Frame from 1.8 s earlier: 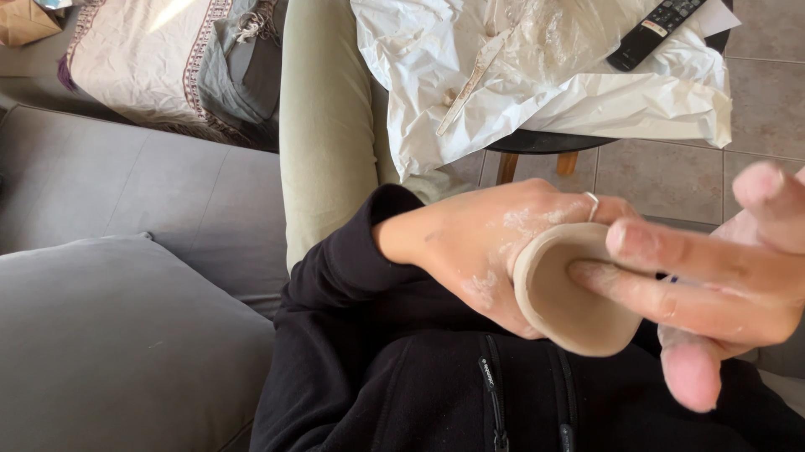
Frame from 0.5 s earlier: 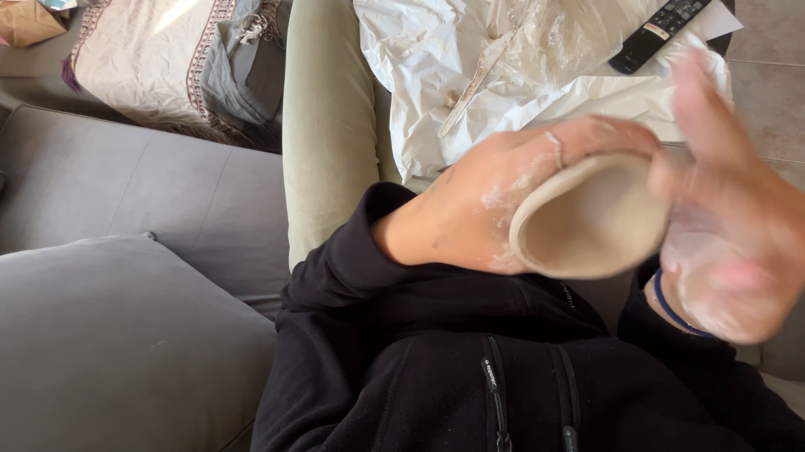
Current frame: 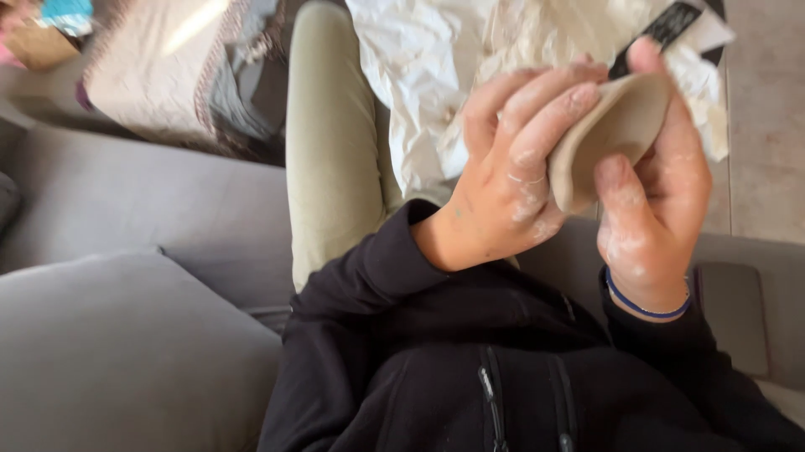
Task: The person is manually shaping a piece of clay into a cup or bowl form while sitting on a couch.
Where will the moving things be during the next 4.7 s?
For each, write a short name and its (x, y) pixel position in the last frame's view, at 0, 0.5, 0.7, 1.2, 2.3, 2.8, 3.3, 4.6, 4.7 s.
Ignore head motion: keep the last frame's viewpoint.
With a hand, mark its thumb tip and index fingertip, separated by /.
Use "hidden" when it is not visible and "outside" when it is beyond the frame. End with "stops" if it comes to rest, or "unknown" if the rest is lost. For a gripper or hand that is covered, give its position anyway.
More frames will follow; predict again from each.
small beige clay cup: (606, 141) (564, 151) (557, 156) (579, 176) (588, 146) (558, 122) (563, 134) (568, 134) (569, 128)
left hand: (610, 172)/(573, 85) (572, 167)/(565, 95) (531, 178)/(560, 105) (591, 236)/(535, 121) (581, 218)/(590, 118) (550, 182)/(548, 102) (551, 186)/(542, 97) (566, 190)/(549, 106) (555, 181)/(550, 99)
right hand: (609, 158)/(644, 70) (571, 128)/(577, 84) (563, 130)/(565, 86) (589, 139)/(591, 70) (589, 187)/(599, 152) (593, 158)/(604, 127) (598, 175)/(595, 140) (595, 191)/(583, 144) (606, 204)/(594, 137)

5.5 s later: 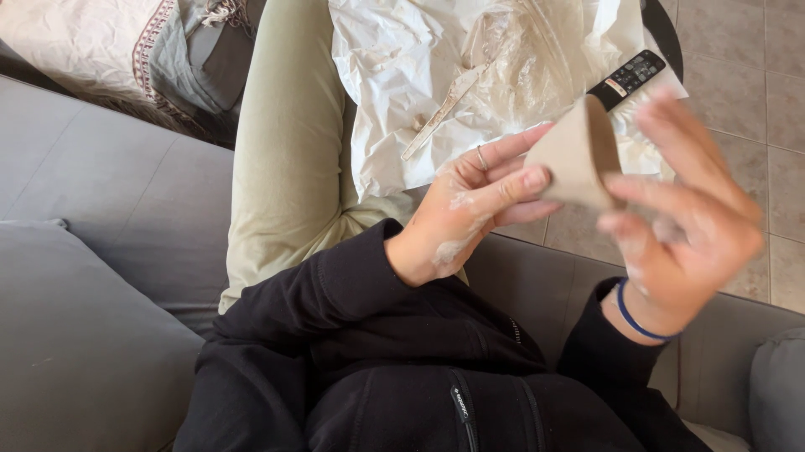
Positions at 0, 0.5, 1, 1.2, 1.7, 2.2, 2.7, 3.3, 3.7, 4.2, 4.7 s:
small beige clay cup: (574, 156) (557, 135) (588, 157) (601, 213) (601, 205) (612, 210) (620, 242) (622, 241) (629, 235) (630, 251) (627, 257)
left hand: (534, 177)/(554, 128) (517, 166)/(525, 117) (524, 174)/(550, 132) (527, 200)/(564, 166) (515, 189)/(558, 158) (547, 216)/(576, 175) (553, 227)/(589, 198) (550, 208)/(599, 186) (550, 227)/(597, 190) (544, 229)/(594, 192) (541, 230)/(587, 191)
right hand: (576, 227)/(604, 176) (561, 175)/(607, 128) (646, 254)/(646, 164) (747, 290)/(647, 170) (750, 376)/(610, 272) (701, 289)/(668, 128) (712, 352)/(616, 254) (672, 303)/(677, 174) (804, 306)/(699, 173) (801, 276)/(685, 183) (755, 306)/(724, 225)

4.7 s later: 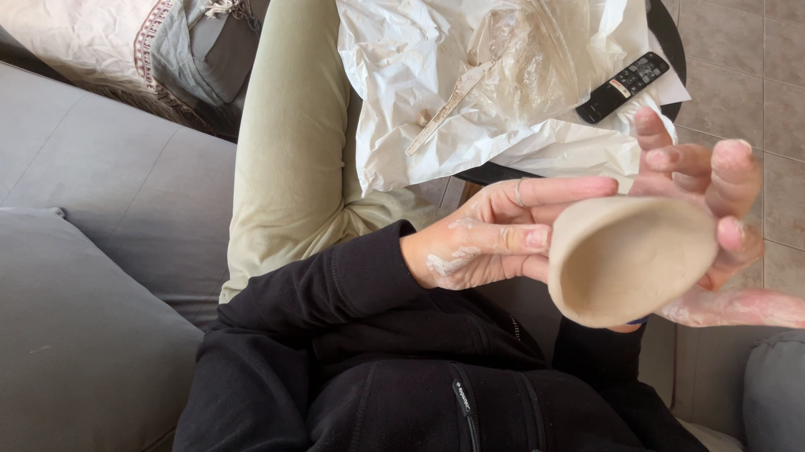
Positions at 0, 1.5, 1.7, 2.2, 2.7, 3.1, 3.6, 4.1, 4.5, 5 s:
small beige clay cup: (631, 260) (579, 152) (575, 147) (570, 128) (559, 123) (553, 112) (566, 126) (598, 179) (598, 188) (610, 221)
left hand: (547, 231)/(592, 193) (532, 192)/(538, 127) (530, 188)/(533, 126) (514, 160)/(525, 100) (520, 168)/(515, 106) (507, 151)/(507, 95) (500, 146)/(520, 97) (526, 191)/(552, 137) (526, 196)/(555, 143) (533, 216)/(566, 172)
right hand: (756, 311)/(731, 230) (597, 283)/(608, 195) (573, 248)/(574, 170) (614, 246)/(577, 188) (618, 268)/(605, 157) (580, 223)/(566, 143) (592, 209)/(597, 155) (640, 265)/(708, 142) (610, 254)/(676, 153) (670, 257)/(714, 172)

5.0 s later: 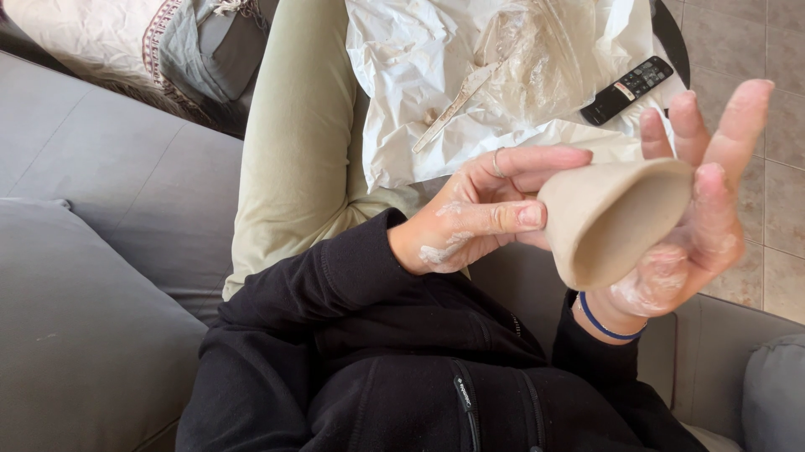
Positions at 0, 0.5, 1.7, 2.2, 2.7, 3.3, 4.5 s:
small beige clay cup: (613, 220) (622, 248) (555, 199) (565, 215) (562, 210) (561, 241) (574, 286)
left hand: (535, 214)/(569, 171) (553, 227)/(594, 192) (502, 184)/(540, 147) (507, 207)/(533, 167) (502, 194)/(529, 158) (504, 207)/(539, 182) (554, 219)/(580, 243)
right hand: (673, 256)/(717, 171) (714, 258)/(701, 173) (680, 260)/(621, 157) (568, 282)/(543, 191) (593, 334)/(555, 284) (654, 329)/(619, 284) (702, 333)/(641, 251)

